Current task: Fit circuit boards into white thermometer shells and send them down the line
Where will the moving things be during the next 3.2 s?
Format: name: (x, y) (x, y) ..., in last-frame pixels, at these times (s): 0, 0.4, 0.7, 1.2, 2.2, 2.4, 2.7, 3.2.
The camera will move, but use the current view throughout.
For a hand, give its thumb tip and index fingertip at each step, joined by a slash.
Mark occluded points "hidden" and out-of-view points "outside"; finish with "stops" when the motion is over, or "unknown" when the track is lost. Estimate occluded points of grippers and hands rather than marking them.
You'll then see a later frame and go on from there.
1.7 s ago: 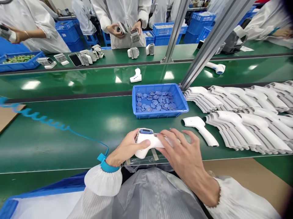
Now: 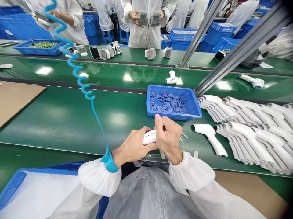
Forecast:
white thermometer body with circuit board and blue display: (150, 135) (152, 141) (155, 145) (151, 133) (143, 131) (134, 121) (148, 116) (153, 119)
white thermometer shell half: (151, 139) (153, 144) (155, 148) (152, 137) (144, 134) (137, 124) (150, 119) (154, 122)
small blue plastic cap: hidden hidden hidden hidden (157, 106) (158, 99) (159, 112) (163, 117)
left hand: (158, 143)/(153, 139) (157, 144)/(156, 141) (156, 144)/(157, 141) (159, 138)/(153, 136) (140, 137)/(137, 133) (140, 127)/(134, 126) (153, 123)/(150, 120) (156, 124)/(155, 118)
right hand: (156, 117)/(158, 133) (151, 117)/(157, 134) (152, 118)/(156, 135) (156, 114)/(156, 127) (157, 107)/(159, 107) (160, 100)/(159, 100) (164, 109)/(157, 107) (165, 118)/(156, 112)

